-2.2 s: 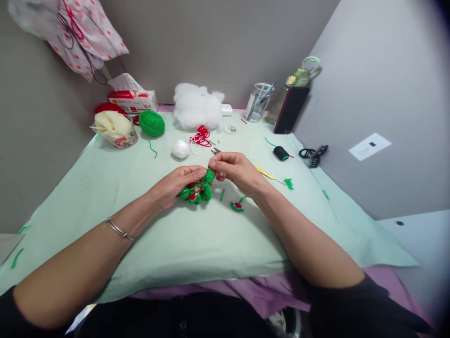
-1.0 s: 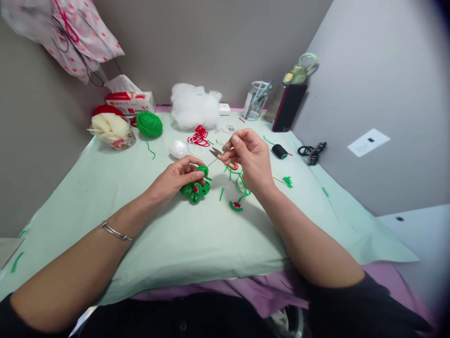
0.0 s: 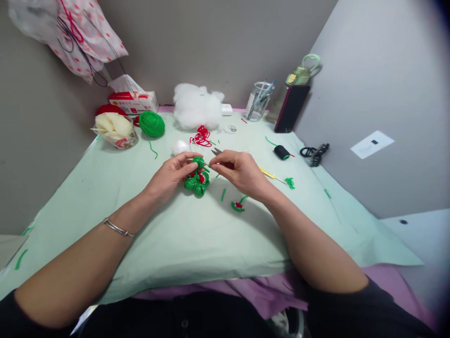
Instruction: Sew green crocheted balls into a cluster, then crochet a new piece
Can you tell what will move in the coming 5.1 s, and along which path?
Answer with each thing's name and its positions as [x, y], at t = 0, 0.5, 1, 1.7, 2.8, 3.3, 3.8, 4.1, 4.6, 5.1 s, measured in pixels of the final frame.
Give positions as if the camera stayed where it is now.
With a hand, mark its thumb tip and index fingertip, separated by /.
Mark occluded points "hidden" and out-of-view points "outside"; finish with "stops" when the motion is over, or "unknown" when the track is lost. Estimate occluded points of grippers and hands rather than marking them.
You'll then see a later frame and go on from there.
green crocheted ball cluster: [198, 178] [199, 181] [195, 179] [202, 193] [191, 185] [178, 186] [183, 185] [187, 188] [188, 189] [190, 192]
orange thread snips: [217, 151] [217, 151] [217, 151] [217, 151] [217, 151] [217, 151] [217, 151] [218, 154] [238, 144] [208, 174]
metal sewing needle: [214, 177] [210, 170] [208, 168] hidden hidden hidden hidden hidden hidden hidden
left hand: [202, 163]/[203, 157] [205, 169]/[206, 162] [203, 169]/[202, 161] [213, 178]/[215, 182] [196, 162]/[201, 167] [199, 165]/[209, 172] [202, 176]/[209, 166] [206, 181]/[211, 169] [206, 181]/[210, 159] [206, 183]/[211, 158]
right hand: [212, 166]/[208, 170] [211, 169]/[208, 174] [212, 170]/[208, 172] [207, 170]/[209, 173] [225, 153]/[221, 158] unknown

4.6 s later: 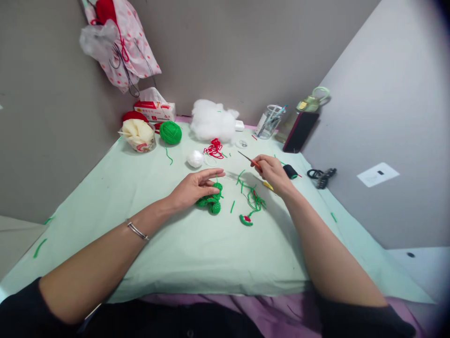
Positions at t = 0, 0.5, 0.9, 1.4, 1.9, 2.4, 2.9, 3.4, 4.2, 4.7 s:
green crocheted ball cluster: [212, 199] [213, 202] [213, 202] [209, 199] [195, 212] stops
small crocheted watermelon slice: [245, 220] [245, 220] [245, 220] [245, 220] [238, 195] [213, 181] [209, 177] [207, 172] [211, 179] [196, 170]
orange thread snips: [252, 161] [225, 186] [226, 186] [253, 168] [259, 170] stops
tangle of green yarn scraps: [255, 199] [255, 199] [255, 199] [255, 199] [255, 199] [255, 199] [255, 199] [248, 194] [322, 201] [322, 201]
looped green yarn scrap: hidden hidden hidden hidden hidden [222, 196] [222, 191] [219, 190] [222, 187] [208, 188]
left hand: [221, 192]/[225, 171] [221, 194]/[226, 171] [221, 194]/[226, 171] [215, 178]/[217, 172] [210, 172]/[210, 157] [222, 186]/[223, 186] [221, 177]/[220, 180] [217, 173]/[215, 177] [221, 180]/[221, 185] [206, 168]/[204, 175]
right hand: [256, 162]/[248, 167] [226, 187]/[231, 196] [228, 185]/[231, 194] [255, 182]/[253, 182] [244, 198]/[244, 201] [226, 183]/[224, 187] [233, 177]/[228, 179] [244, 204]/[237, 179] [312, 181]/[305, 183] [221, 180]/[210, 180]

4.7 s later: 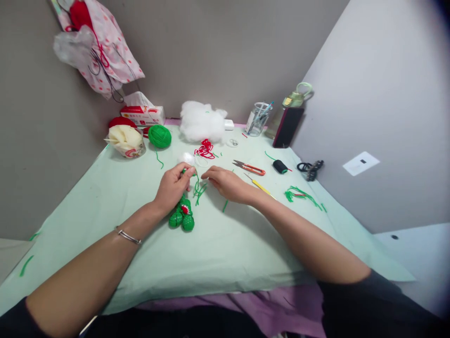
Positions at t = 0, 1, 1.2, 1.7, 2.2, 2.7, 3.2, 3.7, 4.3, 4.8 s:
small crocheted watermelon slice: [186, 172] [188, 171] [190, 174] [196, 183] [197, 182] [192, 187] [204, 194] [204, 193] [205, 193] hidden
metal sewing needle: [217, 178] [217, 178] [217, 178] [218, 179] [216, 186] [222, 187] [206, 185] [216, 172] [211, 177] [211, 179]
left hand: [195, 169]/[194, 176] [198, 170]/[201, 173] [201, 173]/[202, 172] [204, 172]/[206, 178] [204, 174]/[204, 181] [211, 181]/[207, 183] [208, 173]/[209, 182] [208, 180]/[218, 178] [205, 181]/[221, 170] [205, 182]/[221, 170]

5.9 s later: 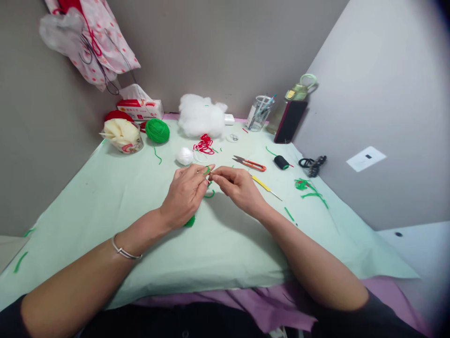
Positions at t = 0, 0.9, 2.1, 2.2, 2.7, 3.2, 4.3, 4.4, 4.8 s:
metal sewing needle: [212, 174] [216, 164] [211, 176] [213, 174] [217, 172] [214, 177] [213, 178] stops
left hand: [207, 179]/[219, 168] [204, 174]/[217, 170] [202, 179]/[219, 167] [204, 179]/[219, 167] [205, 182]/[216, 167] [201, 186]/[216, 169] [204, 183]/[213, 178] [207, 181]/[214, 183] [208, 179]/[212, 186]
right hand: [212, 177]/[209, 184] [217, 170]/[212, 175] [214, 178]/[208, 184] [215, 178]/[209, 183] [218, 177]/[213, 184] [216, 178]/[215, 186] [213, 180]/[207, 185] stops

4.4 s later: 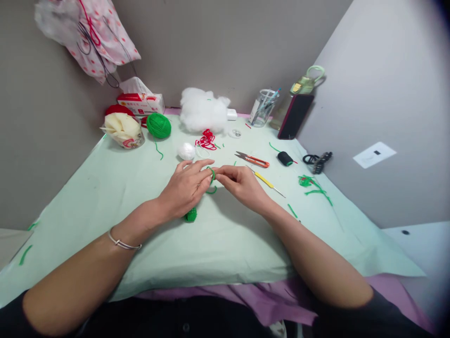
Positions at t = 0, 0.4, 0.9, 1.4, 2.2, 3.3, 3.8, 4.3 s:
left hand: [209, 176]/[217, 179] [211, 174]/[214, 182] [209, 173]/[215, 176] [206, 178]/[219, 177] [203, 177]/[218, 163] stops
right hand: [215, 176]/[209, 180] [214, 178]/[208, 179] [218, 172]/[214, 180] [216, 171]/[218, 173] [219, 172]/[214, 175] [221, 172]/[218, 177] [222, 173]/[216, 176] [221, 173]/[219, 180]

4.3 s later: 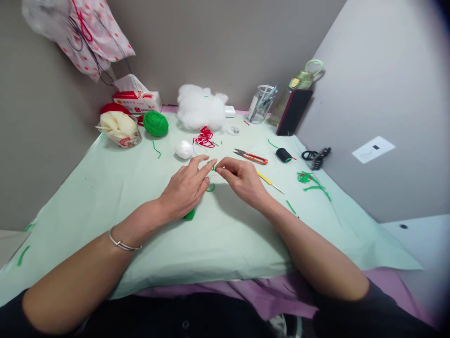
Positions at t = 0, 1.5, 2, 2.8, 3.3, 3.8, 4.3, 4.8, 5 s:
green crocheted ball cluster: [189, 215] [189, 215] [189, 215] [189, 215] [189, 215] [189, 215] [189, 215] [189, 215] [182, 203]
small crocheted watermelon slice: hidden [204, 183] [204, 183] [204, 181] [203, 180] [204, 188] [204, 189] [232, 185] [233, 196]
metal sewing needle: [216, 168] [212, 168] [209, 171] [210, 171] [211, 168] [217, 166] [225, 163] [228, 148] [228, 148]
left hand: [205, 178]/[216, 163] [206, 173]/[206, 177] [208, 167]/[206, 171] [207, 167]/[202, 172] [201, 161]/[197, 162] [214, 178]/[209, 183] [212, 182]/[208, 187] [199, 187]/[203, 176] [192, 201]/[194, 191]
right hand: [218, 171]/[216, 177] [213, 170]/[215, 177] [212, 174]/[211, 178] [213, 172]/[213, 177] [214, 171]/[213, 175] [218, 162]/[222, 167] [224, 158]/[229, 164] [229, 150]/[231, 160] [228, 151]/[231, 159]

